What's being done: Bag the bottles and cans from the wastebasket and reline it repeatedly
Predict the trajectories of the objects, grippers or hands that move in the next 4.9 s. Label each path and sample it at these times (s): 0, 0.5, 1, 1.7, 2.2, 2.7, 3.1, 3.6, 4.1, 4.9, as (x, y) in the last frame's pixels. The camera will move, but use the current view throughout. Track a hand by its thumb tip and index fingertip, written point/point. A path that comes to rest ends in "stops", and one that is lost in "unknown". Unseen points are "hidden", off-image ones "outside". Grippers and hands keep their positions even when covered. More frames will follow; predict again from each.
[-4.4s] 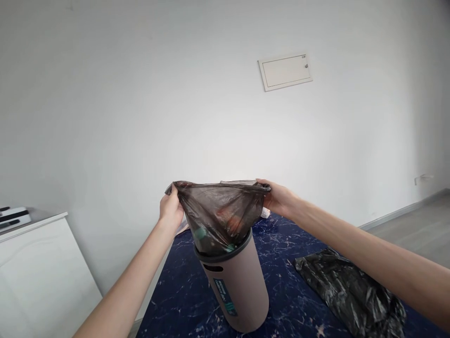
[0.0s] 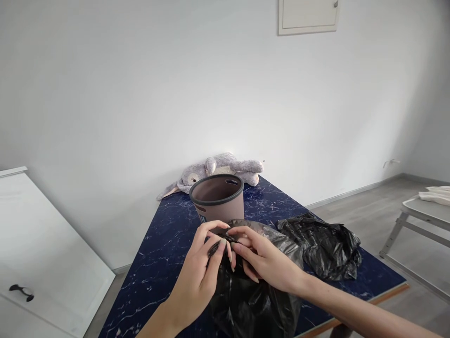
dark trash bag filled with bottles and cans: (255, 293) (256, 287) (256, 280) (262, 290) (258, 291) (265, 315) (265, 314) (258, 312) (265, 321) outside
left hand: (222, 242)/(230, 261) (243, 246)/(249, 258) (258, 293)/(233, 218) (228, 256)/(228, 267) (222, 236)/(233, 242) (238, 252)/(241, 230) (232, 239)/(232, 245) (207, 254)/(205, 264) (197, 252)/(194, 258) (210, 268)/(203, 280)
right hand: (231, 241)/(227, 239) (239, 281)/(226, 255) (229, 240)/(228, 262) (242, 250)/(255, 268) (267, 248)/(231, 236) (258, 256)/(227, 247) (266, 259)/(231, 246) (287, 271)/(259, 263) (292, 248)/(271, 256) (285, 293)/(291, 288)

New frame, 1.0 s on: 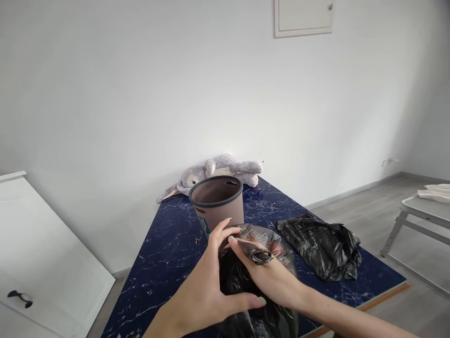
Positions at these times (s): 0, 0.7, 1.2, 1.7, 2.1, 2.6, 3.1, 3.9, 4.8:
dark trash bag filled with bottles and cans: (257, 282) (261, 291) (255, 289) (260, 307) (260, 306) (254, 306) (259, 312) outside (320, 281)
left hand: (259, 295)/(233, 219) (229, 258)/(229, 269) (222, 238)/(233, 243) (238, 253)/(241, 232) (232, 241)/(232, 247) (207, 256)/(205, 267) (197, 255)/(195, 260) (210, 271)/(204, 283) unknown
right hand: (229, 242)/(229, 264) (242, 252)/(255, 270) (268, 249)/(231, 238) (258, 257)/(227, 249) (267, 260)/(231, 248) (288, 272)/(259, 265) (292, 249)/(271, 257) (285, 295)/(291, 289) (331, 228)/(322, 235)

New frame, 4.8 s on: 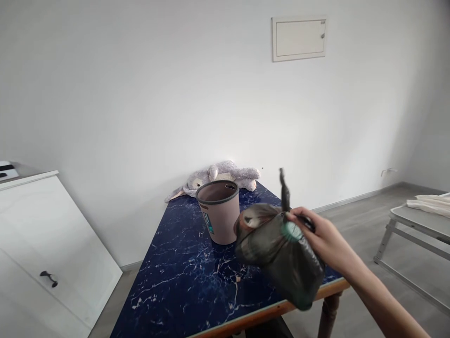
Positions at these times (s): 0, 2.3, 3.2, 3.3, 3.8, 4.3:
dark trash bag filled with bottles and cans: (280, 249) (265, 198) stops
empty black trash bag: (304, 240) (304, 240) (289, 246) (287, 248) (277, 253) (263, 251)
right hand: (287, 216)/(287, 222) (257, 250)/(253, 246) (260, 275)/(260, 254) (256, 280)/(256, 256) (295, 246)/(298, 234) (235, 299)/(225, 284)

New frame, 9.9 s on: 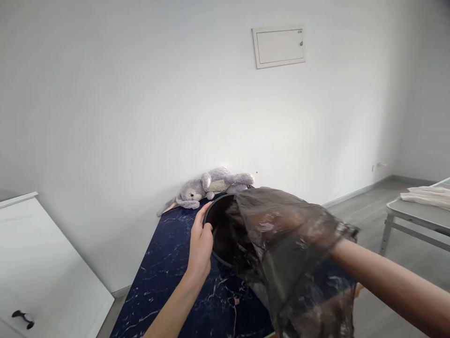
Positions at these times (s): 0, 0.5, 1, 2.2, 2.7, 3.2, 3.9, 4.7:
mauve wastebasket with dark rim: (229, 235) (251, 258) (220, 252) (215, 256) (215, 256) (215, 256) (215, 256) (232, 255)
empty black trash bag: hidden hidden (239, 250) (210, 234) (211, 231) (210, 235) (213, 239) (231, 240)
left hand: (212, 224)/(211, 203) (220, 248)/(217, 219) (188, 235)/(185, 214) (168, 212)/(165, 208) (184, 221)/(185, 221) (171, 220)/(177, 216) (206, 271)/(187, 234) (189, 303)/(191, 292)

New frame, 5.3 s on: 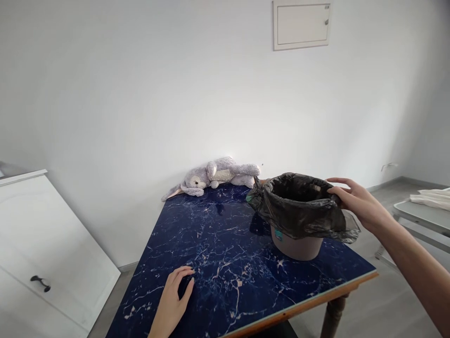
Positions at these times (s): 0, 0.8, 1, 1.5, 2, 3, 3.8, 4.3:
empty black trash bag: (304, 207) (313, 204) stops
left hand: (193, 279)/(196, 274) (192, 282)/(195, 277) (192, 283)/(195, 277) (192, 282)/(193, 276) (190, 280)/(192, 275) (187, 277)/(189, 274) (192, 294)/(186, 287) (194, 295)/(188, 287)
right hand: (326, 187)/(324, 182) (254, 262)/(263, 276) (256, 266)/(265, 281) (258, 266)/(265, 280) (260, 264)/(266, 279) (256, 269)/(261, 272) (254, 274)/(256, 264) (255, 280)/(255, 267)

